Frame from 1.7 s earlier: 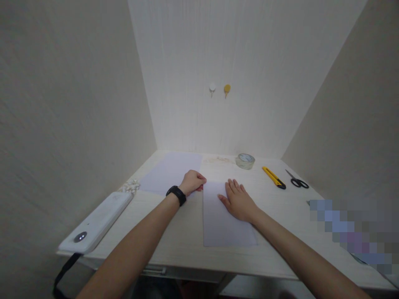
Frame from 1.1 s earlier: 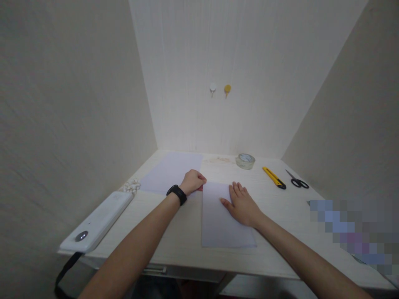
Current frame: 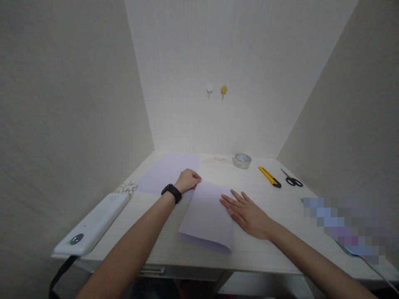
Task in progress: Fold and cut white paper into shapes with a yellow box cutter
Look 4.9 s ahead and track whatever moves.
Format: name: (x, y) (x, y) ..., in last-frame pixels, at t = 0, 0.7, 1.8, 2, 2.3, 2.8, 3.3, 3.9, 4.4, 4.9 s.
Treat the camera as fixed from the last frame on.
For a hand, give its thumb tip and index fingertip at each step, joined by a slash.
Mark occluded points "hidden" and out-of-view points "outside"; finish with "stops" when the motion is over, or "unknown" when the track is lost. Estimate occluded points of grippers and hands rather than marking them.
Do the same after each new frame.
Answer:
left hand: (200, 181)/(201, 182) (218, 195)/(223, 189) (219, 201)/(223, 191) (222, 197)/(226, 189) (227, 199)/(231, 190) (227, 200)/(231, 190) (228, 202)/(231, 191) (231, 209)/(228, 204) (245, 269)/(242, 233) (226, 202)/(226, 189)
right hand: (229, 213)/(220, 200) (234, 224)/(220, 211) (239, 222)/(225, 210) (238, 213)/(226, 203) (239, 218)/(225, 209) (244, 236)/(227, 225) (249, 265)/(227, 245) (233, 197)/(235, 201) (228, 189)/(230, 190) (228, 185)/(229, 185)

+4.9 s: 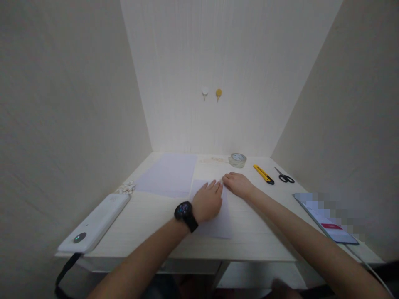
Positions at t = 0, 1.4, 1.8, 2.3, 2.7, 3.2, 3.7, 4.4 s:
folded white paper sheet: (209, 208) (208, 210) (211, 210) (214, 214) (213, 214) (230, 217) (228, 222) (221, 206)
left hand: (222, 199)/(223, 186) (221, 189)/(222, 181) (219, 187)/(218, 181) (219, 190)/(215, 182) (217, 187)/(213, 183) (215, 180)/(211, 185) (215, 190)/(208, 194) (209, 183)/(203, 187)
right hand: (225, 183)/(226, 183) (230, 226)/(230, 229) (227, 182)/(228, 180) (224, 177)/(226, 177) (221, 190)/(222, 191) (217, 191)/(219, 193) (219, 194)/(219, 196) (236, 187)/(236, 189)

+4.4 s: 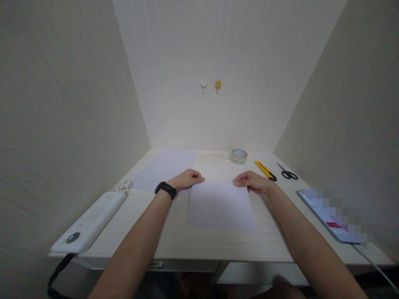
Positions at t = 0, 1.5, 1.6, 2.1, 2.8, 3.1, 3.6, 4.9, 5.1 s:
folded white paper sheet: (220, 204) (219, 195) (215, 188) (213, 174) (234, 171) (234, 170) (219, 161) (226, 226) (226, 223)
left hand: (207, 180)/(201, 185) (202, 171)/(198, 175) (198, 168)/(196, 171) (193, 160)/(192, 161) (232, 188)/(224, 162) (225, 179)/(223, 169) (212, 159)/(212, 164) (221, 193)/(219, 195) (219, 193)/(217, 194)
right hand: (235, 185)/(236, 187) (245, 178)/(244, 179) (245, 176)/(243, 177) (233, 175)/(234, 174) (240, 162)/(237, 167) (243, 159)/(239, 167) (236, 163)/(234, 160) (227, 194)/(225, 195) (227, 194)/(226, 195)

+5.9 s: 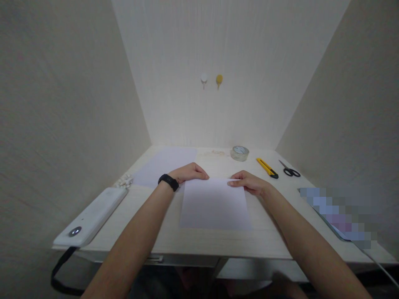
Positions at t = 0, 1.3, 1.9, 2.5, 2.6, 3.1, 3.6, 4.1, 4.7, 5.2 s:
folded white paper sheet: (214, 203) (216, 182) (214, 186) (214, 186) (214, 187) (215, 188) (215, 188) (216, 189) (215, 189) (218, 189)
yellow box cutter: (267, 168) (267, 168) (268, 165) (231, 177) (228, 178) (228, 184) (231, 189) (239, 186) (247, 189) (265, 177)
left hand: (209, 180)/(208, 181) (203, 176)/(202, 166) (196, 186)/(196, 168) (208, 163)/(207, 172) (211, 165)/(211, 174) (216, 177)/(212, 179) (213, 184)/(214, 182) (213, 184)/(213, 183) (217, 177)/(216, 177) (225, 183)/(221, 172)
right hand: (228, 185)/(228, 188) (249, 198)/(233, 186) (268, 169)/(275, 168) (238, 183)/(231, 179) (237, 186)/(229, 182) (231, 183)/(236, 186) (229, 192)/(229, 193) (231, 186)/(245, 192) (239, 194)/(246, 189) (255, 168)/(255, 174)

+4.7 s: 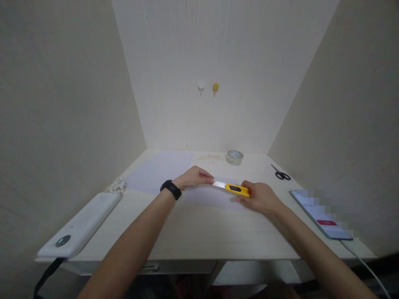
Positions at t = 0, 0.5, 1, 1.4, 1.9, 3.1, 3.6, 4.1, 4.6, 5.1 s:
yellow box cutter: (243, 191) (260, 179) (252, 175) (253, 174) (260, 198) (259, 207) (259, 208) (261, 210) (263, 211) (265, 215)
left hand: (214, 180)/(213, 180) (221, 186)/(218, 175) (222, 187)/(217, 173) (218, 183)/(215, 180) (213, 176)/(213, 177) (233, 201)/(234, 189) unknown
right hand: (236, 196)/(242, 191) (250, 171)/(250, 177) (242, 167)/(243, 171) (244, 173)/(244, 175) (258, 200)/(248, 193) (259, 211)/(245, 205) (250, 211)/(240, 207) (247, 213)/(239, 207) (248, 214)/(241, 210) (250, 216)/(244, 209)

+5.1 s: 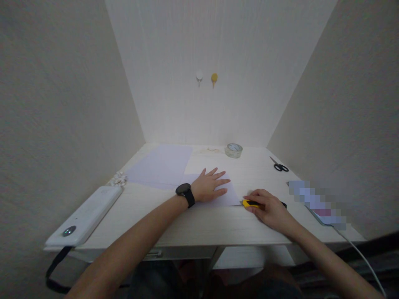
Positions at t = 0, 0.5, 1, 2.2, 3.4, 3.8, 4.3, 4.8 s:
yellow box cutter: (262, 204) (256, 202) (256, 203) (247, 203) (243, 204) (242, 205) (246, 208) (246, 206)
left hand: (227, 192)/(231, 181) (216, 199)/(219, 185) (216, 197)/(217, 184) (219, 199)/(220, 184) (220, 200)/(224, 188) unknown
right hand: (247, 206)/(242, 200) (245, 205)/(241, 199) (246, 205)/(242, 200) (238, 205)/(235, 200) (238, 205)/(236, 200) (238, 206)/(237, 203) (243, 209)/(245, 208) (244, 208)/(242, 201)

